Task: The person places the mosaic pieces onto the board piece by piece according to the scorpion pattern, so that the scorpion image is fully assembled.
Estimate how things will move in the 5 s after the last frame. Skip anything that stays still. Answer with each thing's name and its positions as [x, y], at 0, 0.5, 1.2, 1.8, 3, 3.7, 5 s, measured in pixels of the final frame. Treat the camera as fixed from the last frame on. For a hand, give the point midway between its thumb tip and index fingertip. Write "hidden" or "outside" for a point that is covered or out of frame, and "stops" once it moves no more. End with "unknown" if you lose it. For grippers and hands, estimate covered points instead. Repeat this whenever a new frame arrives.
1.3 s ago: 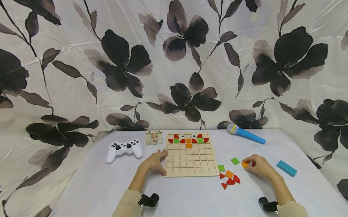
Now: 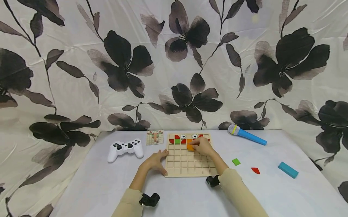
orange square tile: [230, 175] [230, 175] [230, 175] [230, 175] [229, 172] [197, 153] [191, 158]
right hand: [186, 145] [183, 149] [184, 152] [229, 163] [222, 171] [193, 151] [189, 156]

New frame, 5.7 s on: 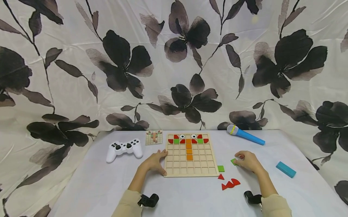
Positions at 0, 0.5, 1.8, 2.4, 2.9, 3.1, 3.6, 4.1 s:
green square tile: [234, 162] [235, 161] [196, 146] stops
green square tile: [221, 169] [221, 169] [221, 169] [221, 169] [221, 169] [221, 169] [222, 170] [214, 155]
right hand: [229, 158] [228, 161] [190, 146] [192, 146] [217, 158] [219, 166] [217, 170] [210, 154]

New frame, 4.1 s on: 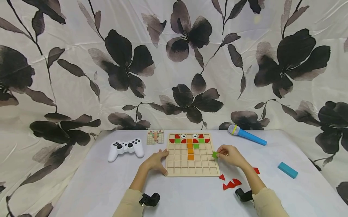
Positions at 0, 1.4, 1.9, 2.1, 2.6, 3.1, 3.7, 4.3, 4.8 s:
green square tile: [215, 155] [184, 147] stops
red quarter-circle tile: [237, 181] [237, 181] [237, 181] [237, 181] [237, 181] [236, 181] [236, 178] [216, 154] [200, 148]
right hand: [211, 154] [180, 147] [201, 150] [213, 154] [236, 168] [229, 179] [227, 179] [210, 152] [196, 145]

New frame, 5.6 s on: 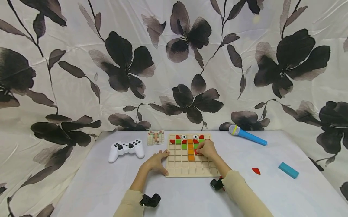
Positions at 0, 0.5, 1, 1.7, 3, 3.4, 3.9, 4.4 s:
red quarter-circle tile: [256, 171] [256, 171] [254, 170] [252, 168] [184, 150] stops
right hand: [191, 150] [208, 149] [246, 165] [245, 168] [180, 148] [179, 150] [180, 151] [204, 154]

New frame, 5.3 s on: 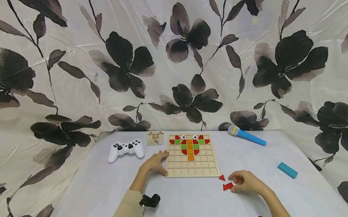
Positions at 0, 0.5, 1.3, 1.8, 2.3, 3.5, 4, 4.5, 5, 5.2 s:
red quarter-circle tile: [229, 186] [231, 185] [213, 157] [201, 149] [200, 149] [198, 147] [194, 149] [195, 150] [195, 151] [194, 154]
right hand: [224, 184] [224, 186] [206, 154] [195, 147] [193, 147] [190, 147] [190, 146] [190, 149] [190, 149] [189, 152]

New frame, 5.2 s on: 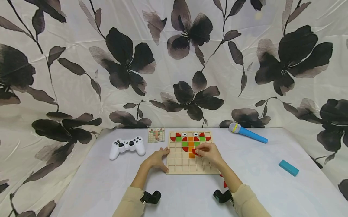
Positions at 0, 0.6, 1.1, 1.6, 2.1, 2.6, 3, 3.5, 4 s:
red quarter-circle tile: [195, 151] [193, 165] [192, 163] stops
red triangle tile: [221, 175] [221, 175] [221, 175] [221, 175] [221, 175] [221, 175] [221, 175] [225, 172] [229, 171]
right hand: [190, 150] [187, 162] [186, 164] [186, 161] [187, 161] [200, 162] [217, 171] [217, 174] [220, 174]

